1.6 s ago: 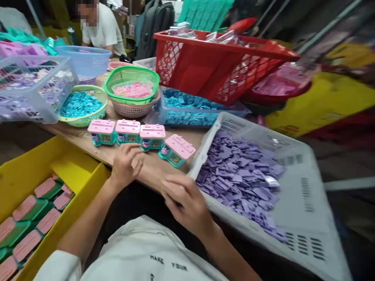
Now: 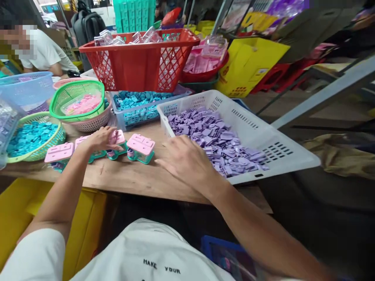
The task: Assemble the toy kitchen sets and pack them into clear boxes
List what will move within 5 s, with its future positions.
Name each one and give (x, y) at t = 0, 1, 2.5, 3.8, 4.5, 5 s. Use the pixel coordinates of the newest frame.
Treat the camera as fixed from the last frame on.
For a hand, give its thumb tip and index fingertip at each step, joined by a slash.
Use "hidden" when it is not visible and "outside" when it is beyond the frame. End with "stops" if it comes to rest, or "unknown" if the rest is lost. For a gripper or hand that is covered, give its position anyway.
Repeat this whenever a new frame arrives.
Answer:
pink and teal toy kitchen: (60, 155) (71, 162) (75, 156) stops
pink and teal toy kitchen: (88, 148) (100, 160) (98, 156) stops
pink and teal toy kitchen: (115, 144) (127, 155) (123, 149) stops
pink and teal toy kitchen: (141, 148) (151, 163) (159, 157) stops
handful of purple plastic doors: hidden hidden hidden hidden (189, 110) (182, 103)
left hand: (120, 149)/(117, 130) (96, 168)/(98, 147) (191, 122)/(190, 122) (197, 118)/(198, 117) (195, 108)/(197, 106) (188, 90)/(190, 95)
right hand: (155, 160)/(161, 150) (131, 163)/(125, 140) (209, 116)/(203, 118) (209, 121)/(211, 119) (202, 120)/(200, 118) (203, 110)/(202, 113)

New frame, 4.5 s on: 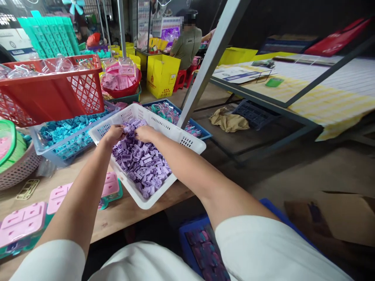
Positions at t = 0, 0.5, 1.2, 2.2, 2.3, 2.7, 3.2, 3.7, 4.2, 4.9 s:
handful of purple plastic doors: (123, 133) (114, 129) (113, 123) (84, 160) (84, 159) (81, 175) (88, 182) hidden hidden (66, 201)
purple plastic door: hidden hidden hidden hidden hidden hidden (95, 169) (106, 177) (111, 181) hidden
left hand: (127, 130)/(127, 128) (114, 117)/(117, 121) (115, 112)/(116, 109) (70, 144)/(83, 151) (68, 145)/(81, 156) (84, 166)/(92, 163) (94, 166)/(97, 173) (102, 179)/(103, 181) (108, 180)/(107, 181) (73, 181)/(77, 186)
right hand: (137, 137)/(136, 135) (134, 129)/(136, 131) (129, 143)/(124, 141) (77, 136)/(76, 134) (82, 136)/(82, 134) (83, 174)/(90, 165) (95, 172)/(96, 167) (107, 174)/(109, 174) (109, 175)/(110, 177) (70, 194)/(68, 184)

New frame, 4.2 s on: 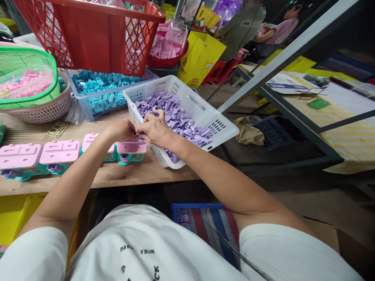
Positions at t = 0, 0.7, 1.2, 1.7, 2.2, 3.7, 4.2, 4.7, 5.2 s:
handful of purple plastic doors: hidden (103, 140) (98, 131) (93, 129) (95, 132) (41, 154) (36, 156) (32, 158) (29, 160)
left hand: (136, 138)/(134, 139) (116, 122)/(114, 130) (108, 133)/(108, 133) (108, 134)/(105, 134) (108, 138)/(104, 137) (52, 140)/(56, 151) (72, 148)/(70, 150) (73, 151)/(68, 153) (17, 147)/(30, 147)
right hand: (137, 134)/(136, 136) (109, 135)/(106, 127) (112, 137)/(109, 135) (105, 139)/(106, 137) (109, 138)/(108, 141) (47, 147)/(48, 142) (69, 145)/(74, 146) (70, 146)/(74, 148) (23, 152)/(22, 153)

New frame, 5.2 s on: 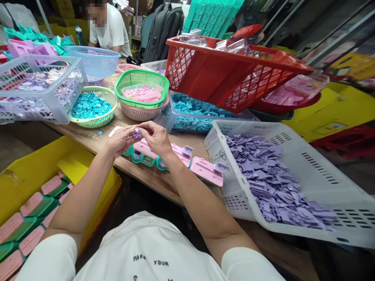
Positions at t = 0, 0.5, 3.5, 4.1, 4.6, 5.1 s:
handful of purple plastic doors: (137, 134) (128, 125) hidden hidden hidden hidden
left hand: (139, 123)/(142, 126) (130, 121)/(128, 126) (193, 108)/(189, 108) (197, 100)/(187, 101) (185, 102)/(180, 102) (202, 81)/(197, 94)
right hand: (138, 128)/(134, 127) (130, 124)/(130, 126) (192, 100)/(187, 99) (192, 105)/(191, 106) unknown

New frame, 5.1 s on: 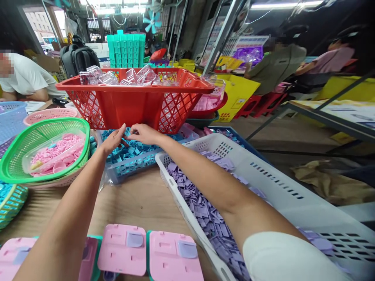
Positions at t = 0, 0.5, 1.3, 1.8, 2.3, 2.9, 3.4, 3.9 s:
blue plastic door pieces: (124, 140) (122, 137) (128, 145) (124, 138) (159, 234) (162, 246) (169, 235) (165, 230)
blue plastic door pieces: hidden hidden (143, 142) (140, 136) (165, 166) outside (242, 263) hidden
left hand: (126, 126)/(130, 136) (128, 138)/(128, 135) (134, 149)/(130, 149) (130, 137)/(128, 138) (160, 248)/(155, 231) (165, 263)/(167, 238) (169, 253)/(177, 230) (172, 245)/(175, 213)
right hand: (128, 136)/(130, 137) (149, 151)/(144, 141) (144, 146)/(140, 140) (141, 133)/(136, 133) unknown

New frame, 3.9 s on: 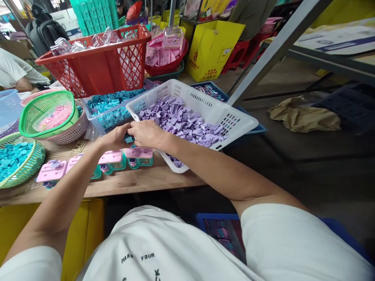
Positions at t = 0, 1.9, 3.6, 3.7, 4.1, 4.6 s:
blue plastic door pieces: (129, 140) hidden (81, 147) (84, 148) (97, 149) (95, 149)
blue plastic door: hidden hidden (98, 141) (102, 141) (105, 151) (106, 154)
left hand: (132, 144)/(135, 132) (129, 146)/(132, 143) (92, 146)/(94, 147) (94, 148)/(96, 148) (101, 153)/(101, 150) (104, 154)/(99, 156)
right hand: (135, 139)/(131, 136) (138, 137)/(136, 138) (96, 138)/(102, 138) (97, 140)/(102, 140) (102, 148)/(104, 149) (102, 149)/(103, 149)

